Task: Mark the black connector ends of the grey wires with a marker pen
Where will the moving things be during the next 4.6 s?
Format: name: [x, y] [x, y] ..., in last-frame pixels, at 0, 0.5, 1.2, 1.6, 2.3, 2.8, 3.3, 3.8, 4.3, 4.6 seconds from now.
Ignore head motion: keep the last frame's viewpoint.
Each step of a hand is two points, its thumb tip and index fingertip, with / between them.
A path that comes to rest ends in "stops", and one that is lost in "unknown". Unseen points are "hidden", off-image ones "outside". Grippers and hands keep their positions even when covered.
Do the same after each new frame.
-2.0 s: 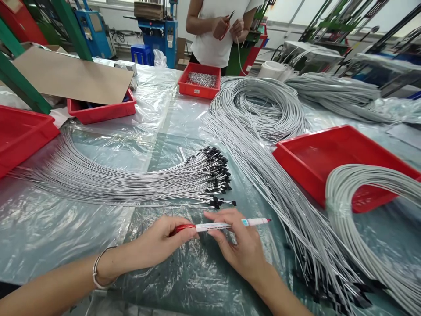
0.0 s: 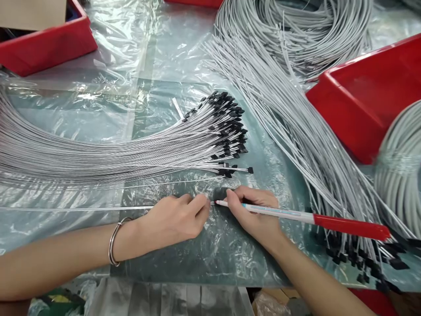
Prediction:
white marker pen with red tip: [280, 212] [293, 200] [280, 211] [280, 209] [363, 211] [379, 233] [299, 212] [297, 217] [305, 213] [338, 213]
red marker cap: [351, 226] [368, 204] [350, 220] [347, 214] outside outside [382, 230] [377, 241] [395, 231] outside
grey wire with black connector: [102, 209] [102, 208] [98, 221] [95, 224] [95, 234] stops
grey wire with black connector: hidden hidden hidden hidden [125, 171] [135, 182] [130, 186] [129, 187] [128, 187] [130, 191]
left hand: [197, 209]/[202, 204] [195, 209]/[203, 205] [198, 211]/[205, 206] [199, 209]/[206, 205] [215, 171]/[207, 167] [184, 192]/[219, 191] [183, 199]/[221, 197] [185, 201]/[220, 196] [185, 202]/[221, 197] [199, 236]/[222, 227]
right hand: [227, 192]/[237, 212] [241, 182]/[243, 203] [230, 193]/[242, 214] [230, 193]/[243, 214] [299, 175]/[293, 200] [328, 175]/[297, 181] [245, 188]/[252, 209] [241, 191]/[250, 213] [247, 189]/[253, 211] [275, 179]/[266, 199]

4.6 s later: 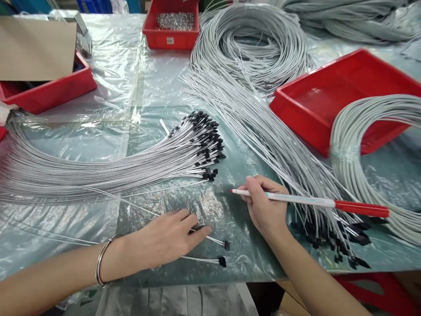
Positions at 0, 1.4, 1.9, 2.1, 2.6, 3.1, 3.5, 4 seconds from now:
white marker pen with red tip: [293, 199] [301, 206] [260, 206] [260, 208] [259, 208] [319, 201] [310, 200] [268, 202]
red marker cap: [361, 209] [377, 226] [313, 214] [312, 218] [310, 217] [392, 221] [392, 218] [322, 206]
grey wire with black connector: [128, 203] [193, 218] stops
small bunch of grey wires with black connectors: hidden [202, 188] [197, 194] [198, 193] [198, 194] [207, 195] [207, 196] [210, 203]
left hand: [189, 235]/[209, 225] [209, 191]/[197, 200] [208, 199]/[197, 205] [207, 198]/[196, 205] [205, 196]/[196, 203] [213, 198]/[192, 209] [203, 198]/[213, 194] [192, 205]/[208, 197]
right hand: [245, 178]/[242, 196] [252, 179]/[244, 195] [217, 192]/[223, 208] [215, 192]/[222, 207] [214, 193]/[224, 209] [274, 176]/[278, 196] [264, 174]/[262, 194] [226, 187]/[237, 205]

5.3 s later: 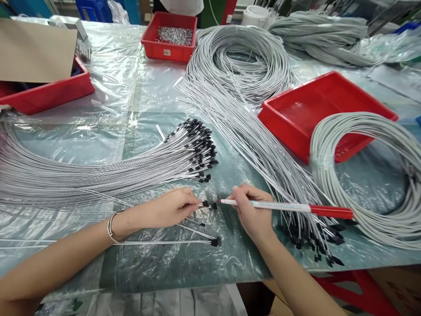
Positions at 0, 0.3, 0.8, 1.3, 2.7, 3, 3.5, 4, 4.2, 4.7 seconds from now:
white marker pen with red tip: [274, 206] [258, 207] [250, 208] [253, 205] [295, 206] [252, 204] [250, 205] [261, 203] [258, 207] [257, 208]
red marker cap: [332, 212] [308, 212] [295, 214] [299, 203] [364, 226] [300, 209] [293, 212] [308, 204] [306, 211] [304, 212]
small bunch of grey wires with black connectors: [199, 205] [198, 205] [199, 207] [199, 208] [191, 226] stops
left hand: [202, 207]/[199, 218] [200, 207]/[198, 212] [199, 206]/[195, 212] [199, 205]/[195, 211] [206, 201]/[199, 206] [201, 203]/[193, 209] stops
right hand: [232, 188]/[230, 204] [219, 191]/[221, 208] [211, 195]/[219, 211] [215, 193]/[220, 210] [256, 180]/[248, 197] [217, 190]/[221, 206] [211, 193]/[218, 207] [220, 190]/[226, 207] [220, 193]/[226, 210] [219, 195]/[228, 211]

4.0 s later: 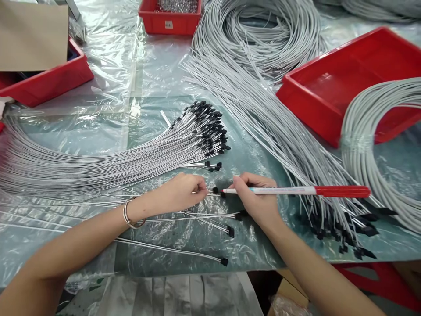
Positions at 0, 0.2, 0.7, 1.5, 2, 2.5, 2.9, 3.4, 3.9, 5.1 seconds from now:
white marker pen with red tip: [280, 190] [277, 195] [275, 197] [314, 194] [317, 198] [331, 200] [289, 204] [269, 197] [269, 196] [285, 194]
red marker cap: [342, 191] [337, 199] [335, 201] [404, 211] [411, 220] outside [367, 215] [325, 205] [326, 201] [347, 195]
grey wire with black connector: [207, 190] [207, 191] [207, 190] [225, 229] [201, 234] [201, 234] hidden hidden hidden hidden
small bunch of grey wires with black connectors: hidden hidden hidden hidden [195, 167] [198, 168] [205, 186] [204, 185] [207, 183] [217, 194]
left hand: [208, 192]/[203, 198] [207, 192]/[202, 198] [208, 193]/[202, 200] [222, 227]/[214, 231] [196, 168]/[190, 165] [205, 170]/[198, 173] [217, 191]/[205, 198] [214, 188]/[200, 198] [212, 187]/[198, 196] [219, 198]/[217, 201]
right hand: [232, 178]/[238, 196] [232, 181]/[239, 198] [230, 183]/[241, 200] [259, 170]/[253, 185] [264, 170]/[254, 188] [277, 169]/[265, 187] [238, 182]/[236, 200] [226, 181]/[233, 197] [225, 183]/[233, 199] [240, 181]/[249, 200]

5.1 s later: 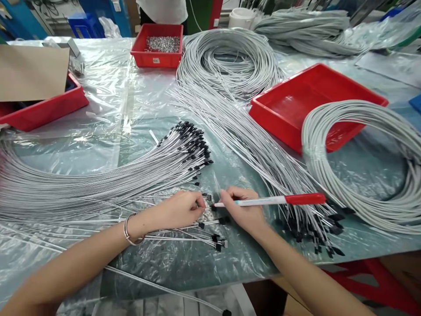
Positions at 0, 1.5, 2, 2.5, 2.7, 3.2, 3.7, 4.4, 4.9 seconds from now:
white marker pen with red tip: [260, 202] [279, 197] [277, 199] [267, 200] [254, 202] [252, 203] [284, 198] [261, 205] [255, 206]
red marker cap: [305, 199] [330, 195] [331, 200] [319, 202] [300, 204] [295, 205] [339, 202] [311, 210] [300, 209]
left hand: [205, 210]/[204, 212] [197, 211]/[194, 216] [199, 203]/[191, 202] [204, 202]/[195, 209] [204, 202]/[194, 209] [205, 202]/[195, 210] [204, 204]/[198, 214] [204, 205]/[198, 210] [203, 203]/[196, 214]
right hand: [222, 192]/[231, 210] [237, 184]/[237, 202] [236, 184]/[233, 201] [226, 186]/[226, 203] [216, 189]/[224, 205] [214, 192]/[223, 208] [239, 182]/[237, 199] [220, 189]/[221, 206] [213, 194]/[219, 209]

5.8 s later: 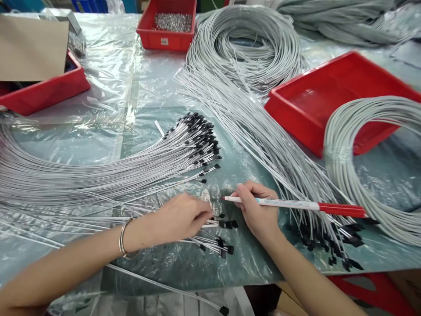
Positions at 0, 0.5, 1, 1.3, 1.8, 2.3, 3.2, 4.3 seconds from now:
white marker pen with red tip: [281, 203] [262, 212] [266, 216] [313, 204] [282, 181] [279, 198] [257, 200] [256, 198]
red marker cap: [342, 210] [318, 220] [327, 218] [383, 220] [349, 195] [346, 214] [306, 207] [307, 204]
small bunch of grey wires with black connectors: [210, 217] [195, 225] hidden hidden hidden hidden hidden hidden
small bunch of grey wires with black connectors: hidden [186, 177] [204, 187] [205, 199] [200, 196] [196, 193] stops
left hand: [210, 213]/[208, 223] [189, 183]/[183, 182] [211, 189]/[203, 197] [213, 202]/[203, 208] [210, 201]/[202, 207] [205, 195]/[191, 206] stops
right hand: [235, 185]/[234, 202] [221, 196]/[217, 208] [224, 203]/[221, 216] [275, 180]/[264, 196] [244, 160]/[236, 177] [236, 173]/[226, 187] [213, 186]/[215, 203] [213, 184]/[216, 201]

